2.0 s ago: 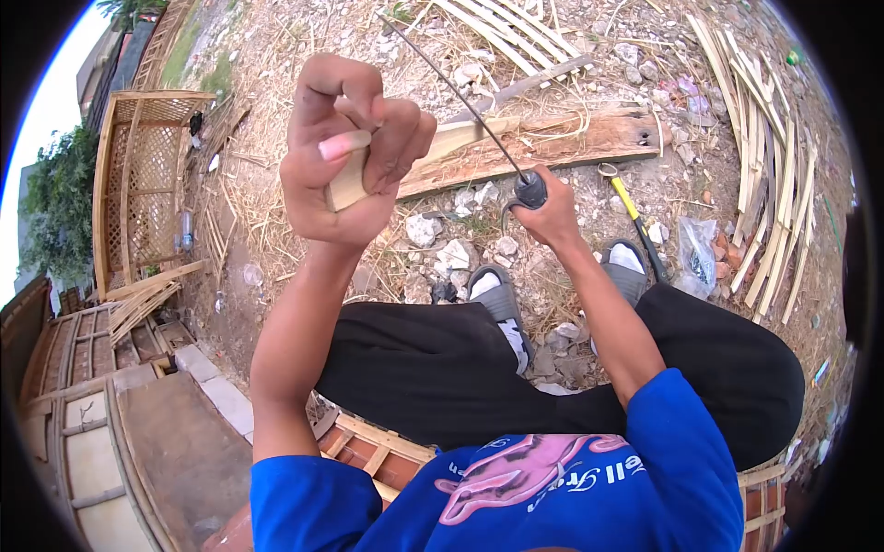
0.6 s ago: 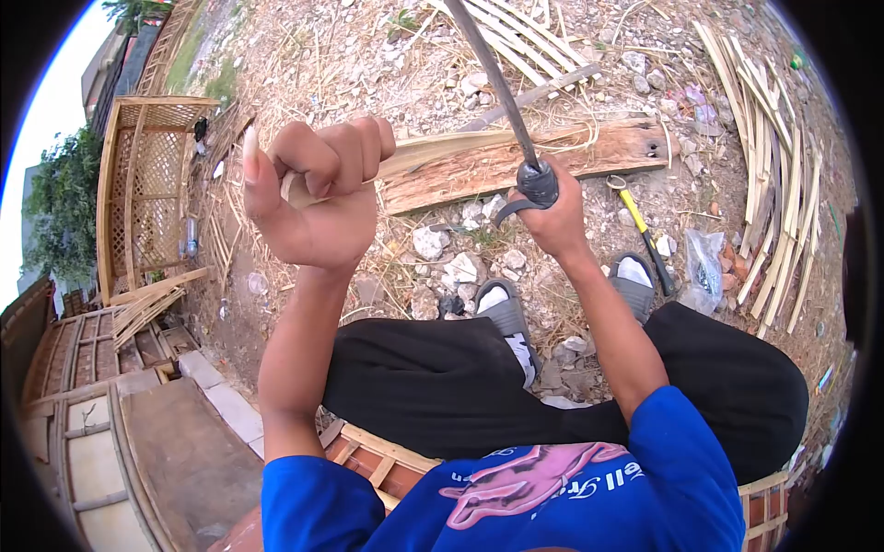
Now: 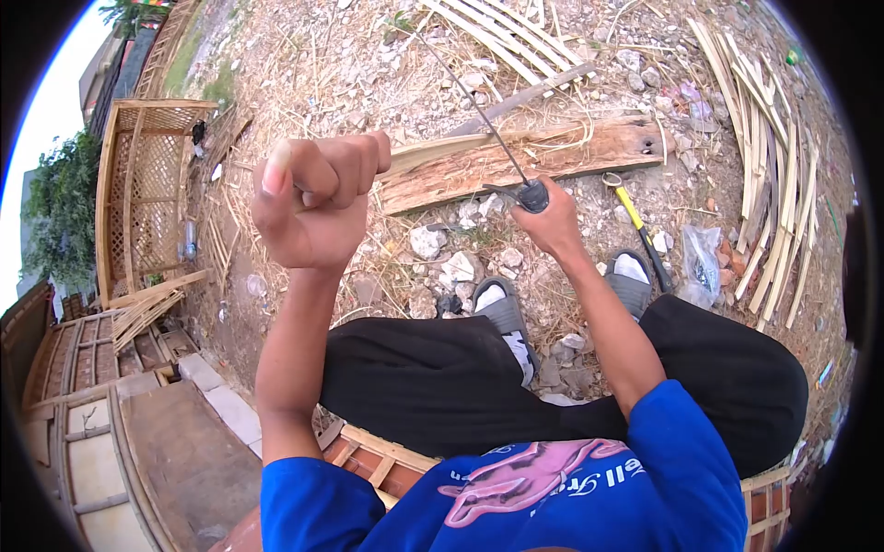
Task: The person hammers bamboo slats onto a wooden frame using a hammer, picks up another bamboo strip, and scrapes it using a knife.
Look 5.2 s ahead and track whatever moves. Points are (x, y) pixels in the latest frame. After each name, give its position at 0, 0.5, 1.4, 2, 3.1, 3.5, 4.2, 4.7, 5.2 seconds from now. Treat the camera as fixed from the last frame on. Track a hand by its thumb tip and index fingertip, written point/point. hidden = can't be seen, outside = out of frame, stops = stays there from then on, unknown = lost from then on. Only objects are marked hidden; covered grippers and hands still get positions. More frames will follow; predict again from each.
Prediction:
machete with black wrapped handle: (493, 132) (519, 142) (523, 150) (553, 171) (501, 161) (536, 167) (539, 169) (544, 174) (522, 154)
long bamboo strip with brown back: (410, 156) (418, 148) (439, 147) (417, 149) (400, 136) (405, 132) stops
left hand: (255, 181)/(308, 206) (256, 176)/(303, 201) (268, 173)/(311, 189) (271, 121)/(299, 159) (244, 130)/(273, 125) (248, 128)/(278, 122) (238, 133)/(295, 119) (235, 126)/(292, 115) (231, 139)/(292, 99)
right hand: (513, 207)/(526, 195) (529, 217)/(541, 207) (536, 211)/(549, 195) (565, 235)/(573, 233) (519, 222)/(533, 212) (549, 237)/(560, 230) (550, 233)/(562, 227) (558, 238)/(566, 229) (540, 226)/(548, 218)

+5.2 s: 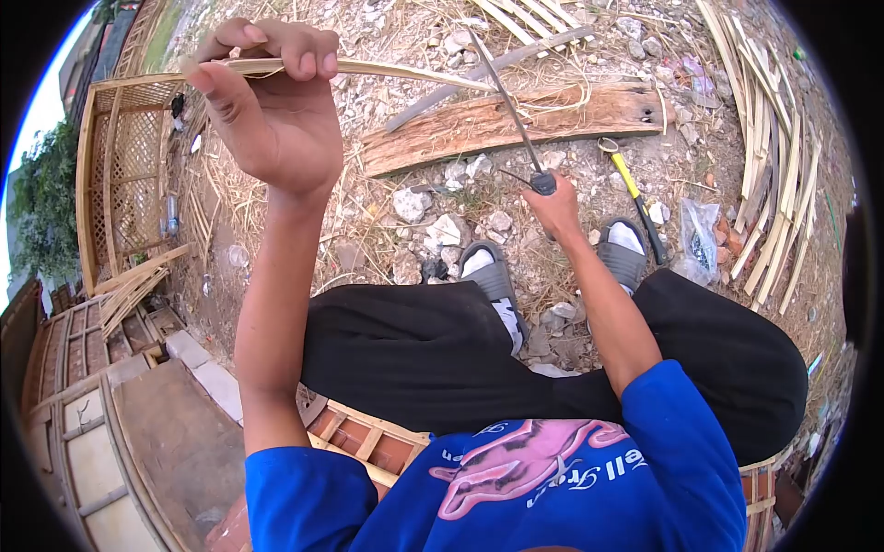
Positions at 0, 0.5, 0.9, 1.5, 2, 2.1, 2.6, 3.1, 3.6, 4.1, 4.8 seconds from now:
machete with black wrapped handle: (514, 113) (481, 96) (514, 113) (473, 107) (489, 154) (482, 151) (472, 147) (497, 159) (524, 163) (540, 201) (540, 201)
long bamboo strip with brown back: (385, 70) (371, 64) (386, 64) (230, 221) (284, 201) (282, 192) (274, 157) (275, 152) (256, 160) (326, 122) (402, 40)
left hand: (176, 97)/(247, 43) (175, 98)/(246, 27) (246, 57)/(305, 20) (88, 240)/(126, 195) (155, 172)/(192, 145) (147, 177)/(187, 149) (146, 169)/(183, 142) (147, 169)/(184, 145) (119, 188)/(148, 170) (124, 235)/(139, 213) (215, 113)/(156, 106)
right hand: (532, 189)/(541, 181) (497, 181)/(511, 160) (529, 188)/(539, 183) (507, 181)/(523, 162) (516, 209)/(527, 194) (507, 208)/(520, 191) (502, 208)/(513, 189) (527, 210)/(539, 200) (549, 221)/(556, 214) (594, 132)/(601, 124) (711, 66)/(696, 52)

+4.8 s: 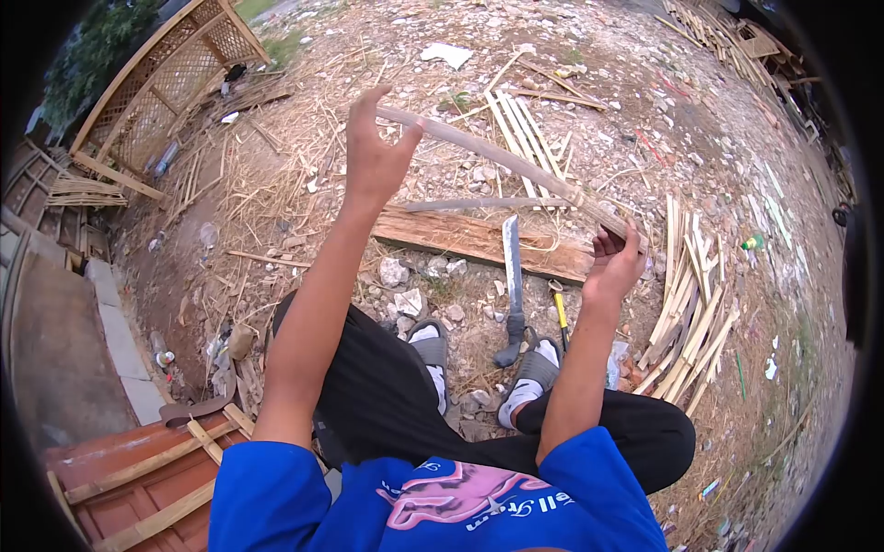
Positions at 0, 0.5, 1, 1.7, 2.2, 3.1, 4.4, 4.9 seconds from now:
machete with black wrapped handle: (514, 286) (514, 286) (514, 286) (513, 281) (523, 286) (536, 214) (483, 224) (492, 225)
long bamboo strip with brown back: (514, 163) (517, 194) (495, 159) (408, 157) (434, 168) (481, 186) (489, 212) (496, 210)
left hand: (418, 124)/(389, 85) (529, 224)/(535, 170) (498, 175)/(507, 122) (349, 101)/(370, 116) (375, 114)/(388, 127) (423, 131)/(426, 127) (438, 200)/(453, 191) (444, 195)/(454, 183)
right hand: (633, 223)/(629, 218) (562, 209)/(564, 204) (492, 167)/(496, 143) (503, 323)/(525, 319) (517, 320)/(532, 312) (515, 284)/(542, 254) (488, 304)/(509, 261) (495, 303)/(512, 263)

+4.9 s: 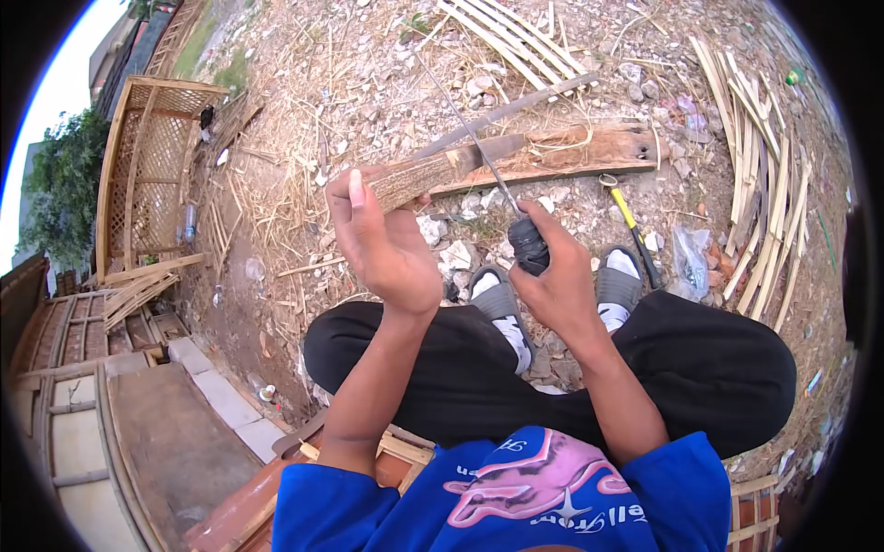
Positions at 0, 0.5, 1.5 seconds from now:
machete with black wrapped handle: (485, 159) (449, 163) (435, 163)
left hand: (352, 193)/(365, 164) (335, 180)/(354, 152) (367, 177)/(377, 154)
right hand: (521, 263)/(523, 205) (502, 277)/(502, 218) (505, 277)/(502, 210)

